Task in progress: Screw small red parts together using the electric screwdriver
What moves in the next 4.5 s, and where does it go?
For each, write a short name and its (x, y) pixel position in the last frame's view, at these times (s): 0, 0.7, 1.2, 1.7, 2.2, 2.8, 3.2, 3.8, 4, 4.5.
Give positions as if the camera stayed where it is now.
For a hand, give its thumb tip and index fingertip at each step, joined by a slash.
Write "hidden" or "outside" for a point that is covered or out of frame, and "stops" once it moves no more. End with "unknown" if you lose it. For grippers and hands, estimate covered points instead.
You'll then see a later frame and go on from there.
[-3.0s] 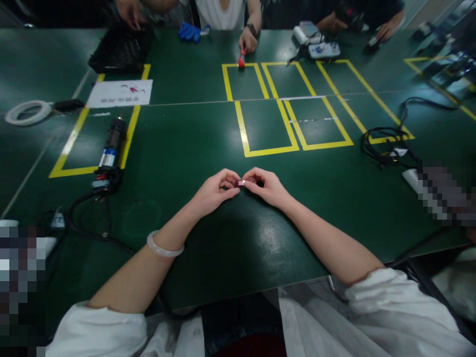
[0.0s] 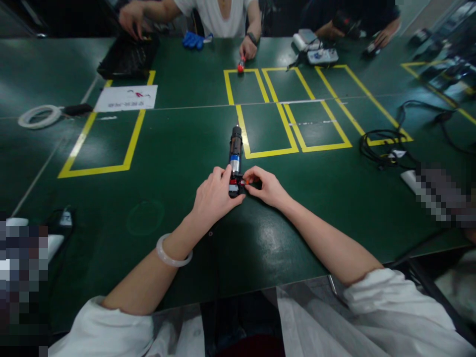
black corded electric screwdriver: (235, 159) (236, 159) (235, 156) (184, 154) (108, 149) (104, 148) stops
small red part with metal clip: (243, 181) (241, 182) (238, 182) (184, 180) (114, 171) (141, 154) (241, 184) stops
left hand: (242, 195)/(233, 169) (243, 194)/(232, 168) (237, 185)/(227, 164) (191, 182)/(174, 163) (123, 171)/(99, 161) (152, 159)/(150, 155) (241, 179)/(244, 165) (240, 179)/(240, 183) (243, 186)/(240, 183) (243, 188)/(241, 183)

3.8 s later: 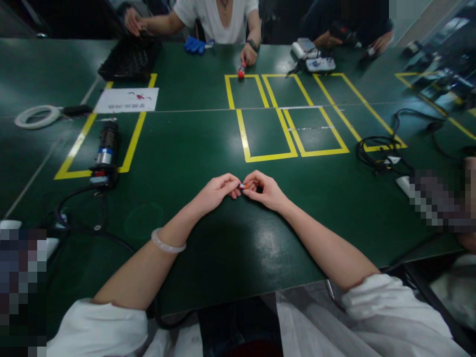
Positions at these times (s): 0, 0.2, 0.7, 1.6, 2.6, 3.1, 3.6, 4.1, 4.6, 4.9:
black corded electric screwdriver: (107, 152) (107, 152) (107, 152) (107, 152) (118, 151) (225, 159) (240, 160) (239, 161) (241, 158) (233, 158)
left hand: (240, 183)/(241, 187) (244, 190)/(241, 187) (244, 192)/(241, 187) (241, 189)/(239, 185) (141, 179)/(122, 168) (231, 195)/(220, 168) (244, 197)/(236, 169) (245, 198)/(236, 169) (248, 185)/(238, 162) (236, 186)/(229, 162)
right hand: (242, 192)/(245, 187) (242, 193)/(244, 185) (243, 189)/(245, 188) (245, 191)/(244, 187) (244, 192)/(243, 188) (248, 188)/(248, 182) (248, 187)/(248, 184) (249, 185)/(246, 186) stops

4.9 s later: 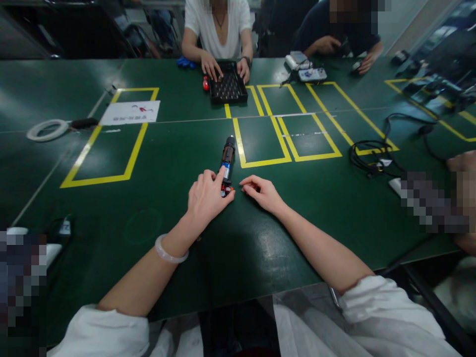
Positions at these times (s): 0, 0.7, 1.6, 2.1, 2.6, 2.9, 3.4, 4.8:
black corded electric screwdriver: (226, 165) (109, 160) stops
small red part with metal clip: (230, 189) (116, 181) (164, 163) (244, 196) stops
left hand: (232, 191)/(224, 168) (125, 177)/(107, 171) (166, 169)/(166, 166) (243, 192)/(249, 184) (245, 195)/(245, 195) stops
right hand: (244, 187)/(240, 186) (246, 183)/(242, 185) (250, 189)/(247, 190) (243, 201)/(244, 195) (245, 198)/(244, 192) (246, 194)/(247, 194) (245, 198)/(245, 191) (247, 199)/(246, 196)

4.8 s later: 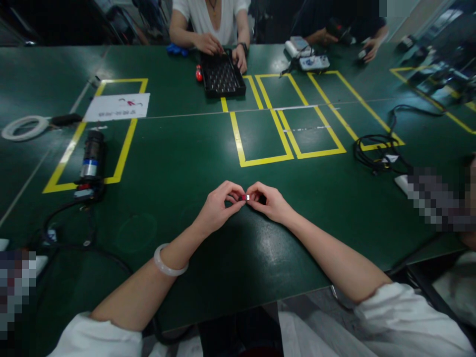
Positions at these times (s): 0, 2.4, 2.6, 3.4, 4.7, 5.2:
black corded electric screwdriver: (91, 162) (97, 162) (134, 162) (240, 167) (153, 159) (107, 159)
small red part with metal clip: (247, 197) (245, 195) (246, 194) (248, 190) (154, 183) (113, 182)
left hand: (245, 202)/(245, 197) (116, 188)/(99, 177) (153, 189)/(138, 175) (247, 204)/(237, 176) (161, 183)/(145, 166) (125, 184)/(109, 176)
right hand: (248, 202)/(247, 199) (249, 199)/(247, 194) (249, 198)/(248, 193) (252, 195)/(252, 191) (254, 197)/(248, 191) (253, 197)/(246, 192)

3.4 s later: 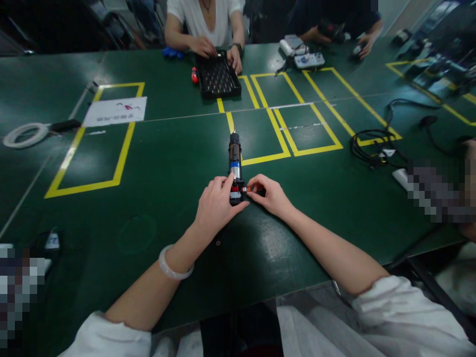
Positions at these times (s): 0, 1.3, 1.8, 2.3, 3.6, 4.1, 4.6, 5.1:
black corded electric screwdriver: (235, 166) (150, 162) (104, 163) stops
small red part with metal clip: (245, 188) (152, 185) (112, 185) (158, 172) (244, 197) stops
left hand: (244, 203)/(233, 175) (159, 185)/(142, 168) (123, 186)/(108, 180) (158, 172)/(159, 167) (242, 196)/(243, 198) (244, 202)/(241, 198) stops
right hand: (249, 193)/(248, 189) (251, 195)/(244, 190) (250, 195)/(243, 191) (249, 196)/(243, 193) (245, 202)/(245, 197) (245, 197)/(246, 196) (246, 200)/(245, 194) (246, 201)/(244, 197)

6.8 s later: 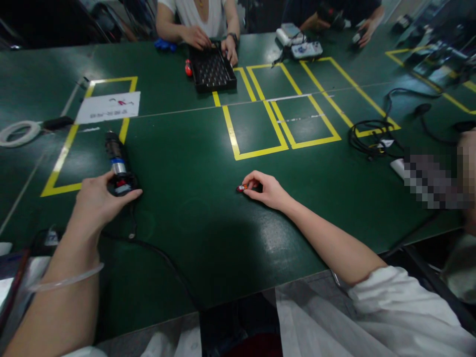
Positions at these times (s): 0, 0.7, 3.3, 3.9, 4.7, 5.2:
black corded electric screwdriver: (118, 162) (230, 159) (89, 164) stops
left hand: (143, 188)/(126, 177) (239, 197)/(231, 170) unknown

